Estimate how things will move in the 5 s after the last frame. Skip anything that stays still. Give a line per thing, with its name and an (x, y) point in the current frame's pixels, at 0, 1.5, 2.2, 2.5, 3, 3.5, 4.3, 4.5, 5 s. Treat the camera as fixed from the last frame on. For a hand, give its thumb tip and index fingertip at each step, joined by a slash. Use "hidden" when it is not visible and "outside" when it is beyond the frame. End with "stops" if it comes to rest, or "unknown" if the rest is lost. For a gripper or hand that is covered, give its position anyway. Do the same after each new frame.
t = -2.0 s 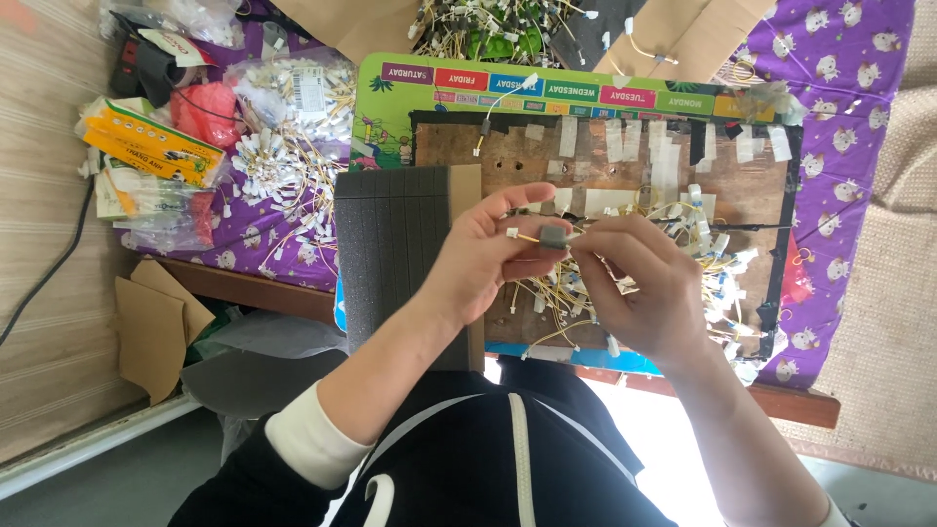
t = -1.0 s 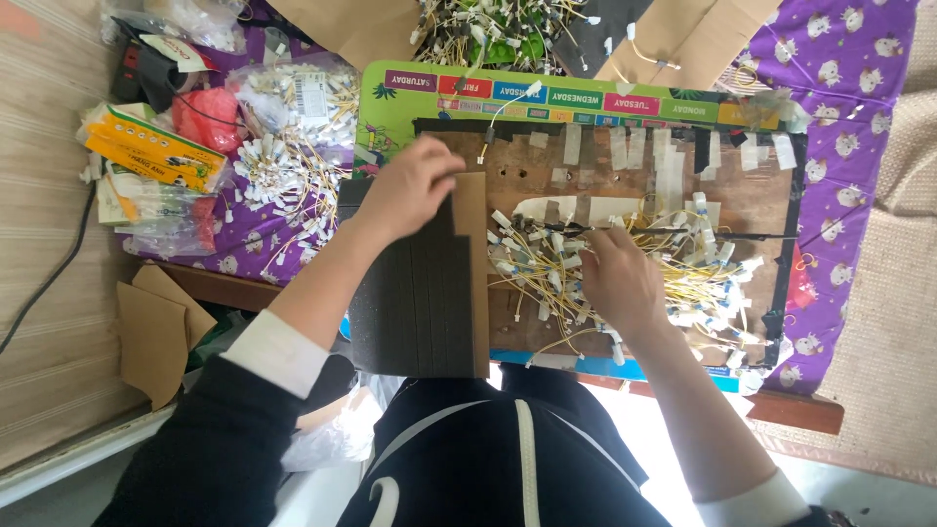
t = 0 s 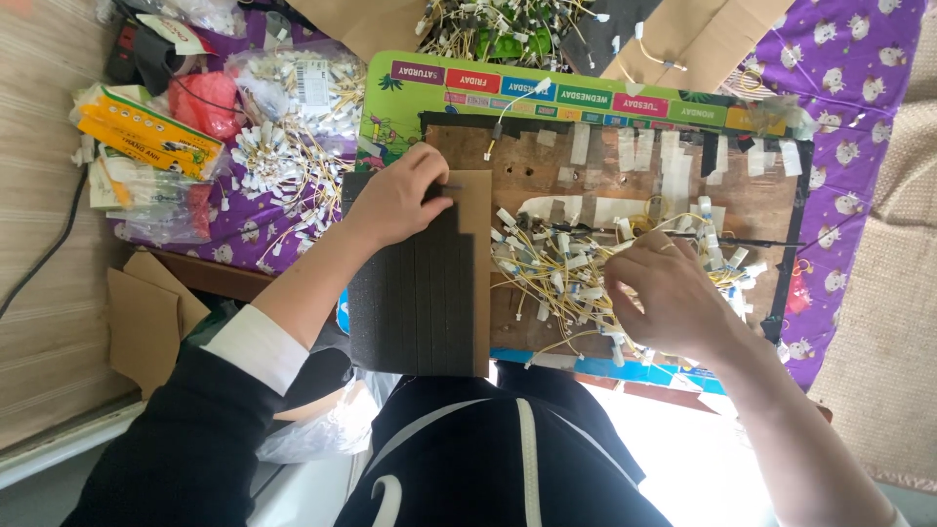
yellow wire with white connectors: (622, 249) (556, 218) (570, 223) (568, 224) (570, 226) (600, 257) (594, 281) hidden hidden
small gray foam strip: (442, 187) (518, 199) (562, 248) (561, 234) (563, 235) (595, 266) (596, 281) hidden hidden
left hand: (448, 203)/(438, 184) (527, 217)/(509, 203) (567, 264)/(552, 261) (568, 245)/(552, 249) (556, 226)/(541, 251) (591, 260)/(603, 239) (603, 295)/(623, 250) (571, 203)/(576, 192) (467, 258)/(480, 224)
right hand: (608, 289)/(609, 291) (572, 226)/(555, 222) (590, 232)/(574, 207) (589, 236)/(575, 215) (589, 230)/(582, 225) (618, 247)/(601, 249) (617, 279)/(605, 290) (634, 250)/(635, 224) (586, 303)/(592, 301)

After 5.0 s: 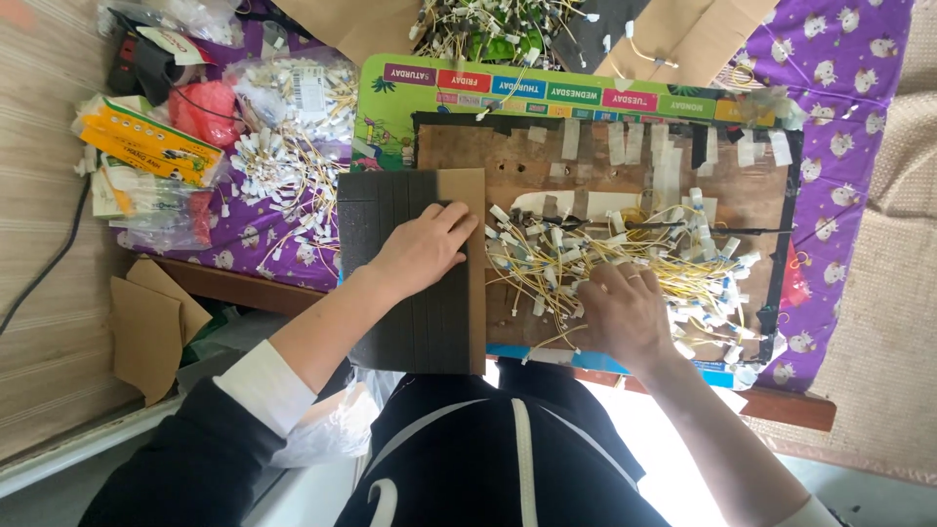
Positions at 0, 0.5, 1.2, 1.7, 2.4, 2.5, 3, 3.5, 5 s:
yellow wire with white connectors: hidden (539, 222) (531, 215) (552, 218) (557, 223) (557, 223) (567, 239) (570, 240) hidden
small gray foam strip: hidden (453, 259) (497, 211) (550, 233) (550, 230) (551, 224) (561, 229) (570, 231) hidden
left hand: (460, 258)/(472, 224) (453, 265)/(448, 247) (500, 228)/(487, 218) (548, 247)/(539, 246) (551, 239)/(539, 246) (556, 230)/(540, 241) (516, 197)/(568, 224) (542, 223)/(554, 199) (439, 243)/(454, 205)
right hand: (579, 301)/(585, 298) (548, 221)/(539, 220) (547, 222)/(538, 223) (570, 225)/(559, 211) (571, 229)/(564, 222) (571, 229)/(564, 223) (592, 237)/(582, 243) (596, 245)/(584, 249) (626, 238)/(611, 236)

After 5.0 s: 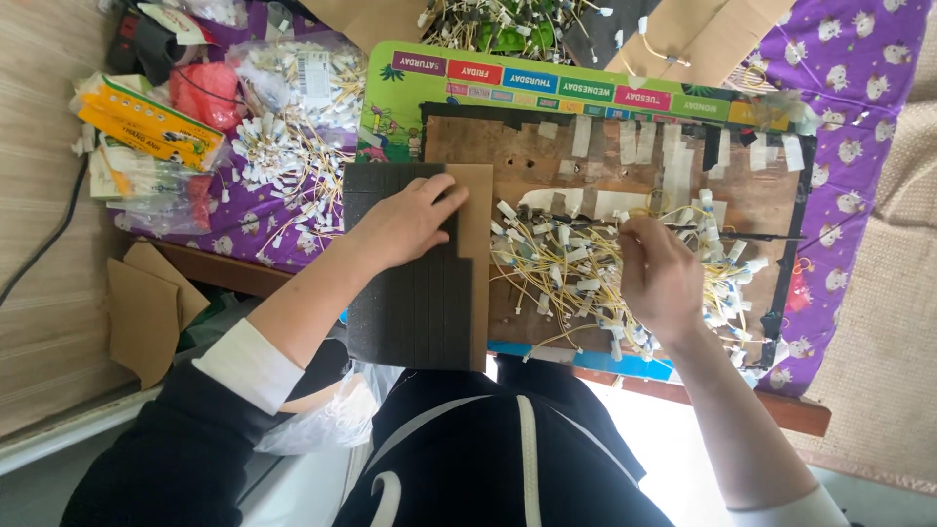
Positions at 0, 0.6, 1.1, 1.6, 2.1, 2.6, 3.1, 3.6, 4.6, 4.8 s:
yellow wire with white connectors: (622, 222) (548, 213) (566, 218) (569, 218) (571, 218) (587, 238) (585, 246) (577, 227) (514, 120) hidden
small gray foam strip: hidden (443, 222) (547, 231) (560, 229) (567, 221) (593, 226) (589, 249) (580, 228) (517, 121) hidden
left hand: (445, 238)/(461, 200) (446, 231)/(436, 214) (540, 245)/(531, 232) (554, 244)/(545, 237) (563, 226)/(552, 252) (575, 236)/(584, 219) (598, 283)/(606, 227) (589, 250)/(581, 197) (500, 108)/(510, 98) (484, 117)/(476, 67)
right hand: (635, 239)/(620, 236) (551, 216)/(551, 221) (579, 227)/(578, 215) (583, 227)/(576, 223) (588, 222)/(583, 217) (598, 231)/(593, 236) (610, 230)/(607, 236) (607, 229)/(601, 235) (648, 216)/(641, 207) (589, 255)/(579, 254)

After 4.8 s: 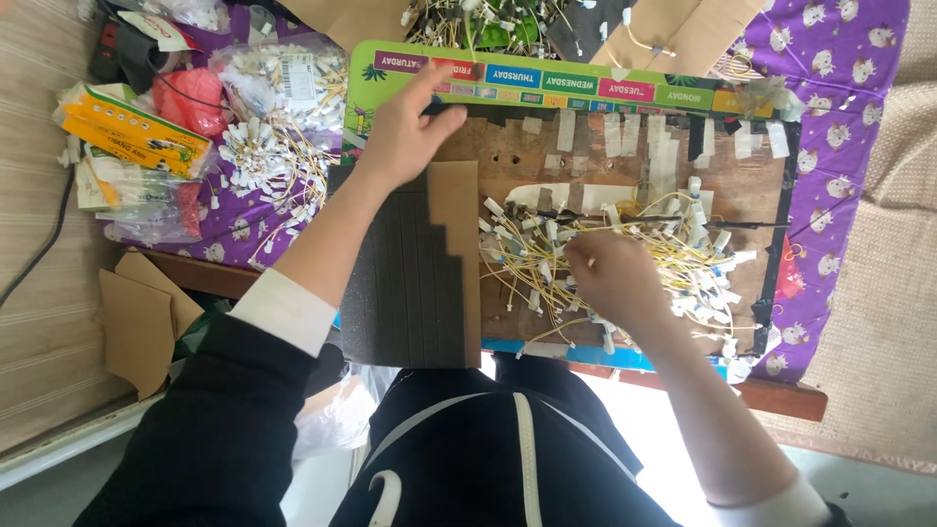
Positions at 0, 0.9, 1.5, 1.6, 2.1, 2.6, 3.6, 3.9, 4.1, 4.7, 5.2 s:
yellow wire with white connectors: hidden (602, 258) (547, 213) (541, 213) (565, 211) (555, 212) (553, 214) (558, 213) (553, 227) (554, 244) (557, 237)
small gray foam strip: hidden (421, 187) (442, 174) (448, 176) (490, 210) (498, 183) (546, 216) (548, 218) (546, 208) (555, 238) hidden
left hand: (464, 116)/(454, 65) (418, 199)/(411, 184) (452, 180)/(425, 180) (459, 185)/(429, 184) (504, 234)/(485, 226) (513, 206)/(492, 198) (555, 221)/(533, 237) (541, 234)/(541, 260) (485, 189)/(558, 215) (525, 207)/(549, 191) (564, 248)/(580, 196)
right hand: (575, 250)/(565, 250) (594, 262)/(580, 265) (554, 217)/(553, 214) (550, 217)/(549, 216) (577, 215)/(565, 206) (574, 219)/(558, 221) (575, 227)/(562, 208) (575, 215)/(567, 208) (578, 226)/(568, 227) (588, 251)/(575, 252) (578, 245)/(572, 246)

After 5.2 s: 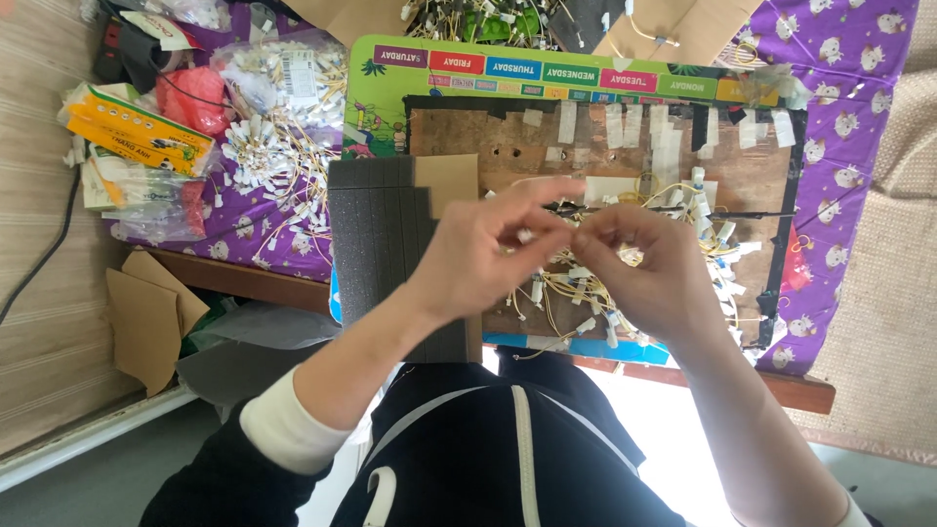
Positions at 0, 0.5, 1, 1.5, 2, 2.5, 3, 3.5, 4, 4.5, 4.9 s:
yellow wire with white connectors: hidden hidden (600, 232) (536, 203) (548, 204) (540, 206) (555, 205) (555, 210) (558, 223) (561, 227) (568, 242)
small gray foam strip: hidden hidden (421, 205) (425, 196) (489, 207) (496, 212) (547, 219) (549, 211) (566, 199) (561, 234) (569, 230)
left hand: (566, 244)/(583, 191) (429, 204)/(439, 177) (421, 227)/(421, 205) (437, 205)/(417, 199) (476, 215)/(475, 198) (484, 227)/(484, 213) (542, 234)/(536, 223) (552, 216)/(540, 221) (498, 173)/(561, 201) (572, 257)/(560, 210) (525, 195)/(553, 190)
right hand: (581, 241)/(575, 242) (554, 252)/(527, 236) (585, 253)/(575, 245) (553, 213)/(541, 202) (574, 207)/(557, 198) (561, 204)/(542, 202) (566, 215)/(553, 186) (568, 216)/(555, 200) (580, 221)/(572, 223) (590, 228)/(583, 231) (598, 236)/(586, 243)

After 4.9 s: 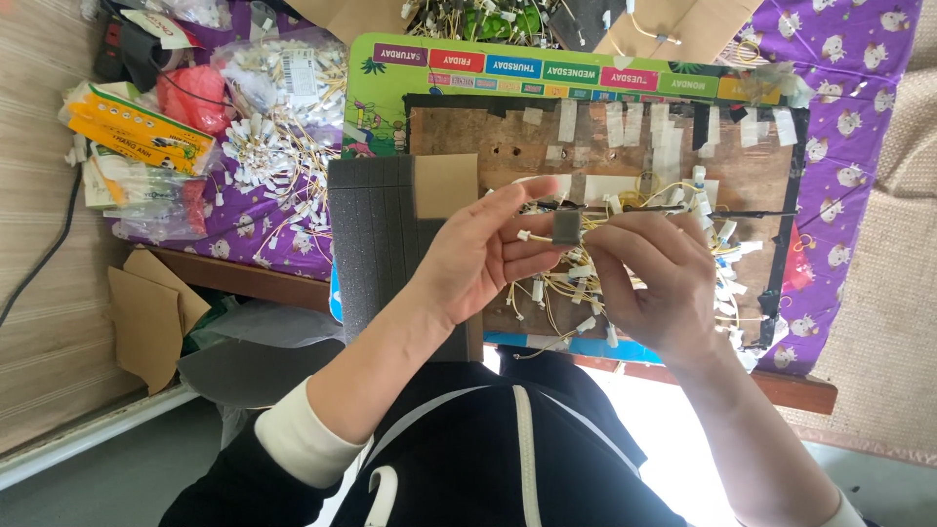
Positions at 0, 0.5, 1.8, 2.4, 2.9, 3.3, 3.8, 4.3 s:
small gray foam strip: (567, 227) (571, 245) hidden hidden hidden hidden hidden hidden
yellow wire with white connectors: hidden hidden (533, 203) (549, 203) (552, 201) (560, 201) (553, 227) (553, 234)
small gray foam strip: hidden hidden (401, 182) (530, 237) (543, 209) (548, 208) (551, 228) (558, 234)
left hand: (522, 191)/(552, 187) (581, 264)/(580, 171) (406, 194)/(400, 170) (523, 250)/(513, 245) (545, 221)/(532, 228) (523, 206)/(549, 245) (559, 247)/(560, 201) (556, 260)/(559, 176)
right hand: (596, 233)/(583, 240) (594, 254)/(579, 264) (539, 206)/(531, 205) (565, 212)/(556, 196) (566, 212)/(558, 196) (580, 195)/(569, 196) (577, 224)/(570, 229) (581, 248)/(575, 254)

